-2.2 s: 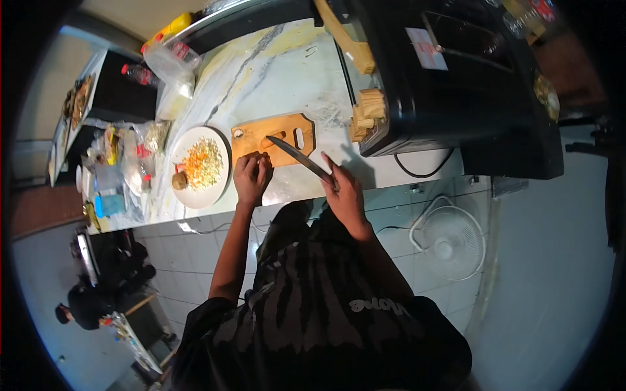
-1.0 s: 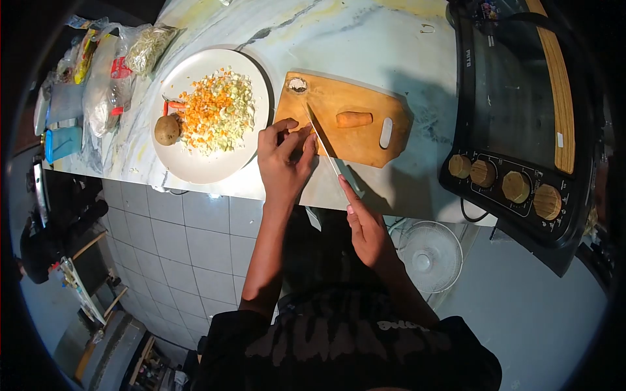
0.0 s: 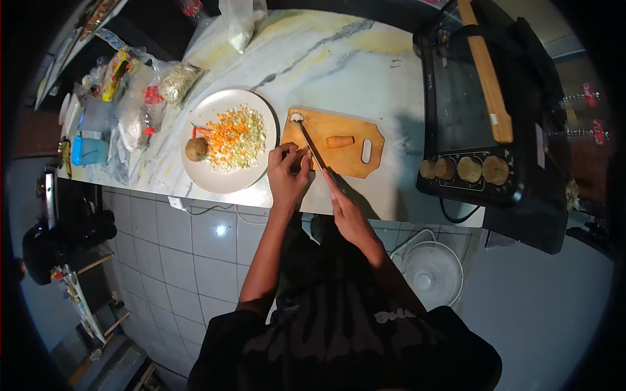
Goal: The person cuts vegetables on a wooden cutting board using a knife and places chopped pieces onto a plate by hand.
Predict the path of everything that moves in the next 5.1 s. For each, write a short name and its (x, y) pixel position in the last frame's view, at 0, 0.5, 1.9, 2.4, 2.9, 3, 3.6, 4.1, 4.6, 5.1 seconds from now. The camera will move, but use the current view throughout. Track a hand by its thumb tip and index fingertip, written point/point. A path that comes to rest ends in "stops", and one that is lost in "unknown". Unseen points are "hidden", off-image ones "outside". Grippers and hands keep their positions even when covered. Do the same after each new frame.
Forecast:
kitchen knife: (317, 155) (320, 169) (320, 142) (325, 161) (318, 165) (318, 166) (316, 162) stops
right hand: (331, 194)/(327, 168) (333, 198)/(331, 171) (320, 174)/(328, 168) (325, 196)/(331, 173) (320, 204)/(324, 179) (319, 206)/(323, 181) (316, 206)/(322, 180) (320, 202)/(323, 177) (321, 203)/(324, 176) (321, 198)/(326, 172)

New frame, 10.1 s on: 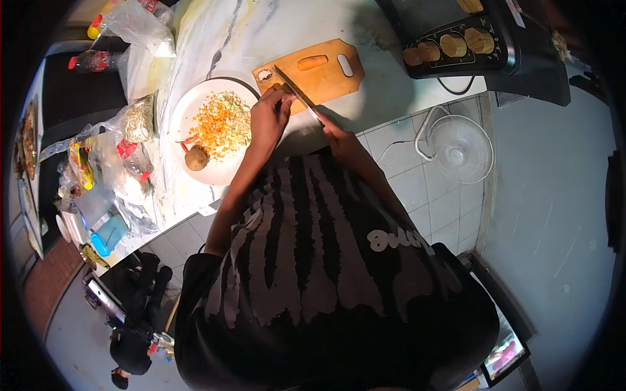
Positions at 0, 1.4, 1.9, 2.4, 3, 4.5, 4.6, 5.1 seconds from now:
kitchen knife: (305, 102) (309, 113) (315, 115) (350, 110) (350, 110) (335, 107) stops
orange carrot piece: (288, 91) hidden hidden (299, 97) (299, 97) (290, 94) stops
left hand: (293, 95)/(289, 95) (303, 104)/(295, 83) (296, 104)/(288, 84) (290, 99)/(299, 71) (315, 112)/(292, 79) (306, 103)/(274, 77) (307, 103)/(275, 76) (290, 109)/(279, 82)
right hand: (325, 126)/(316, 109) (333, 136)/(323, 117) (344, 139)/(336, 120) (374, 133)/(367, 132) (370, 133)/(364, 112) (351, 130)/(346, 103) stops

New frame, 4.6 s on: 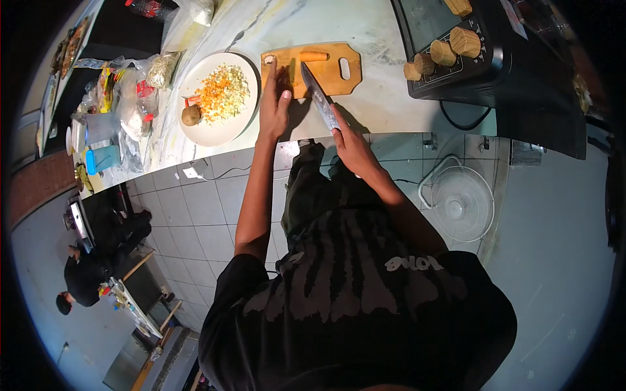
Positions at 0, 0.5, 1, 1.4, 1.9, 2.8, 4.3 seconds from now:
kitchen knife: (323, 103) (320, 106) (312, 109) (312, 108) (282, 111) (324, 94) (315, 97)
orange carrot piece: (285, 79) (290, 81) (293, 82) (293, 80) (256, 89) hidden hidden
orange carrot piece: (314, 56) (314, 56) (314, 56) (314, 56) (314, 56) (314, 56) (302, 88)
left hand: (289, 85)/(272, 58) (282, 94)/(277, 67) (289, 85)/(288, 67) (285, 85)/(281, 68) (290, 125)/(272, 89) (265, 101)/(253, 84) (303, 89)/(299, 79)
right hand: (333, 130)/(334, 102) (332, 133)/(333, 106) (322, 133)/(323, 104) (325, 129)/(322, 103) (303, 125)/(293, 103) (341, 116)/(336, 91) (338, 138)/(331, 109)

